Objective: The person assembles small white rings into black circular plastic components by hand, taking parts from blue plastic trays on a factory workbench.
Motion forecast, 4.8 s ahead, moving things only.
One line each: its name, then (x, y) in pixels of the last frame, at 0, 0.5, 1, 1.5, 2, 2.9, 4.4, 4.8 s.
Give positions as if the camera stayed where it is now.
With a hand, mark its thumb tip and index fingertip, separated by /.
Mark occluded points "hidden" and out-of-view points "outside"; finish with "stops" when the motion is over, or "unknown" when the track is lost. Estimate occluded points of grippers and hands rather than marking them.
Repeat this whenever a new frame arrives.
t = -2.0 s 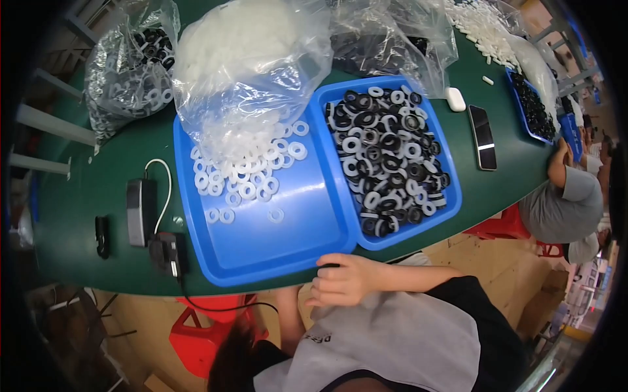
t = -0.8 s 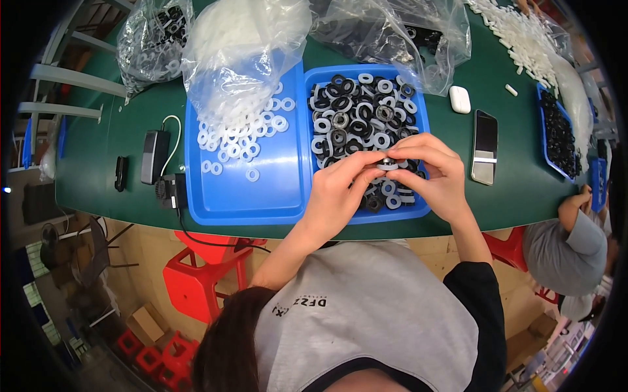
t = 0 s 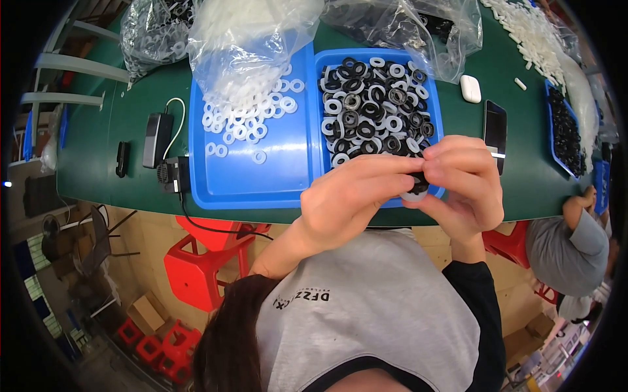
black plastic ring: (417, 181) (419, 209) (395, 132) hidden hidden hidden hidden hidden
white plastic ring: (413, 195) (415, 219) (394, 128) hidden hidden hidden hidden hidden
white plastic ring: hidden hidden hidden (261, 135) (266, 129) (360, 114) hidden hidden
black plastic ring: hidden hidden hidden hidden (461, 38) (422, 143) hidden hidden
left hand: (396, 189)/(405, 174) (399, 211)/(408, 197) (349, 146)/(350, 120) (267, 147)/(259, 133) (269, 134)/(265, 126) (360, 123)/(353, 98) (351, 133)/(359, 119) (260, 138)/(255, 126)
right hand: (400, 196)/(427, 167) (404, 220)/(422, 198) (397, 138)/(405, 120) (439, 37)/(437, 31) (457, 47)/(462, 33) (417, 145)/(419, 124) (452, 43)/(449, 37) (441, 33)/(437, 24)

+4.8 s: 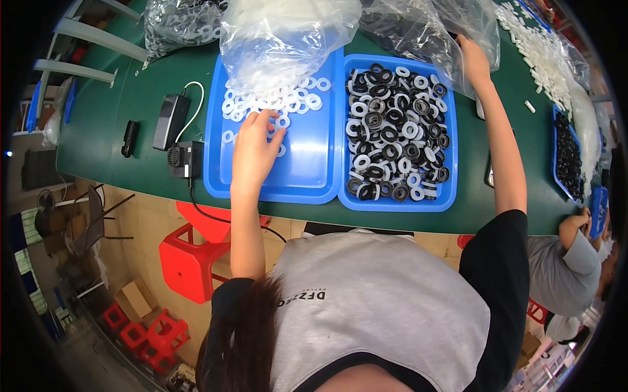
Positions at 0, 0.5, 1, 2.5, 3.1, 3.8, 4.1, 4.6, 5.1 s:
white plastic ring: (282, 122) (311, 114) (388, 117) hidden hidden hidden hidden hidden hidden
white plastic ring: hidden hidden hidden hidden (336, 103) (343, 111) (347, 115) (354, 124) (356, 130)
black plastic ring: hidden hidden hidden hidden (458, 106) (416, 123) (406, 129) (386, 136) (433, 144)
left hand: (281, 131)/(277, 119) (317, 120)/(317, 104) (379, 112)/(390, 101) (289, 107)/(287, 98) (330, 102)/(338, 90) (302, 103)/(300, 89) (288, 100)/(294, 91) (355, 121)/(363, 104) (346, 108)/(382, 109)
right hand: (462, 50)/(459, 41) (471, 66)/(468, 57) (443, 126)/(448, 101) (461, 47)/(467, 46) (470, 112)/(458, 106) (416, 138)/(421, 106) (404, 144)/(410, 113) (378, 152)/(395, 120) (421, 172)/(426, 122)

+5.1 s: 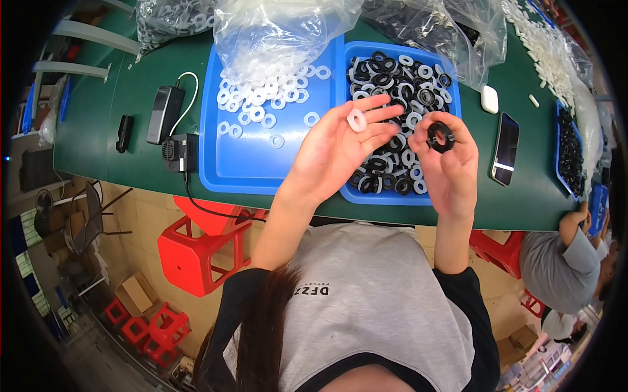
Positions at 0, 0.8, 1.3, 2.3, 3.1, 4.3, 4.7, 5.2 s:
black plastic ring: (440, 137) (394, 142) (398, 149) hidden hidden hidden hidden hidden
black plastic ring: hidden hidden hidden hidden (509, 52) hidden (356, 115) (358, 131)
white plastic ring: hidden hidden hidden hidden hidden (347, 106) (350, 104) (355, 126)
left hand: (346, 97)/(385, 99) (397, 145)/(415, 119) (399, 162)/(399, 93) (296, 104)/(294, 86) (285, 89)/(282, 74) (336, 106)/(349, 91) (337, 109)/(352, 93) (362, 139)/(359, 114)
right hand: (427, 167)/(432, 114) (399, 154)/(405, 127) (404, 156)/(410, 136) (456, 50)/(461, 44) (505, 53)/(511, 47) (370, 120)/(359, 104) (358, 127)/(361, 108) (361, 146)/(385, 126)

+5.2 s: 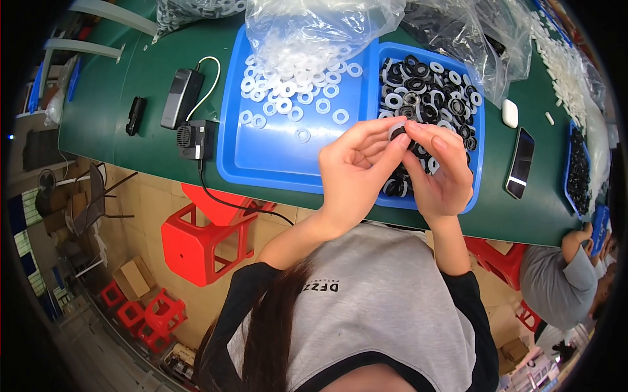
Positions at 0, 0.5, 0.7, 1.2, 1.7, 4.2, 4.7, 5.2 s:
black plastic ring: (398, 134) (441, 102) hidden hidden hidden hidden hidden hidden
white plastic ring: (395, 128) (435, 101) hidden hidden hidden hidden hidden hidden
white plastic ring: (341, 116) (341, 116) (341, 116) (335, 106) (404, 93) hidden hidden hidden
black plastic ring: hidden hidden hidden hidden (500, 82) (388, 99) (389, 107) (382, 120)
left hand: (401, 143)/(399, 117) (371, 120)/(363, 96) (321, 128)/(314, 108) (330, 111)/(332, 101) (390, 96)/(393, 80) (387, 101)/(384, 86) (390, 112)/(388, 97) (378, 122)/(378, 107)
right hand: (397, 149)/(429, 133) (436, 115)/(452, 95) (490, 64)/(491, 57) (479, 60)/(484, 53) (496, 96)/(501, 69) unknown

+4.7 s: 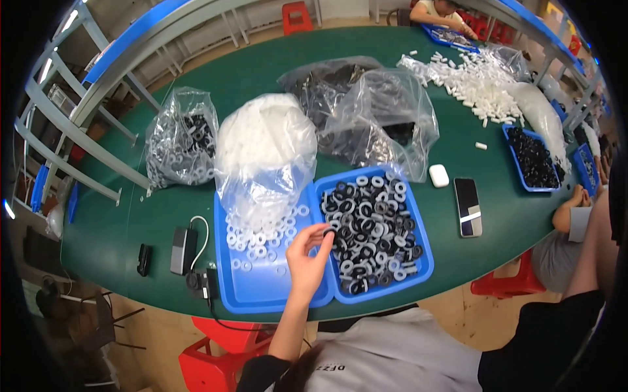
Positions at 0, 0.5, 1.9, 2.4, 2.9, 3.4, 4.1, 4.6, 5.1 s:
black plastic ring: hidden hidden (400, 158) (357, 205) (351, 216) (351, 217) hidden hidden hidden
left hand: (331, 237)/(326, 227) (324, 247)/(321, 236) (306, 210)/(301, 206) (338, 211)/(344, 199) (351, 223)/(348, 207) (350, 224)/(347, 210) (299, 223)/(294, 215) (294, 214)/(287, 208) (307, 213)/(301, 206)

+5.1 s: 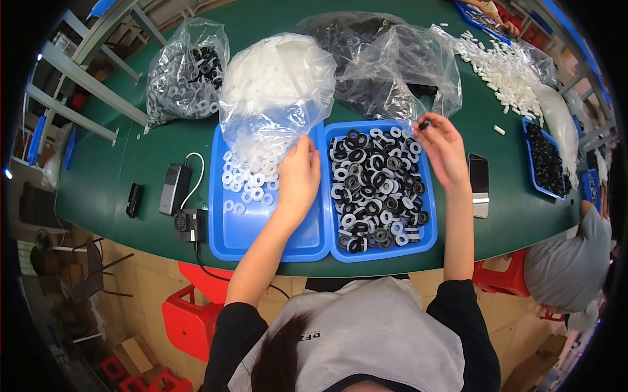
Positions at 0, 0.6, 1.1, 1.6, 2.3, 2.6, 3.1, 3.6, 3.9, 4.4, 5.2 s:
black plastic ring: (424, 124) (366, 165) (365, 164) (367, 164) (384, 146) hidden hidden hidden hidden hidden hidden
white plastic ring: hidden (360, 159) (364, 160) (365, 160) (380, 145) hidden hidden hidden hidden hidden hidden
white plastic ring: hidden hidden hidden hidden hidden hidden hidden (329, 156) (335, 155) (341, 150) (355, 153)
black plastic ring: hidden hidden hidden hidden hidden hidden hidden hidden (425, 99) (400, 117) (357, 157)
left hand: (315, 156)/(308, 148) (354, 166)/(356, 153) (360, 174)/(365, 155) (360, 171)/(362, 154) (333, 155)/(331, 143) (293, 160)/(292, 150) (309, 157)/(304, 155) (329, 153)/(330, 147) (337, 153)/(340, 142) (332, 149)/(334, 136) (352, 164)/(353, 147)
right hand: (427, 127)/(424, 115) (370, 167)/(371, 156) (368, 169)/(373, 157) (368, 169)/(370, 156) (387, 150)/(389, 142) (419, 123)/(417, 119) (418, 98)/(420, 90) (426, 94)/(428, 92) (435, 99)/(428, 99) (400, 125)/(403, 108) (360, 166)/(359, 151)

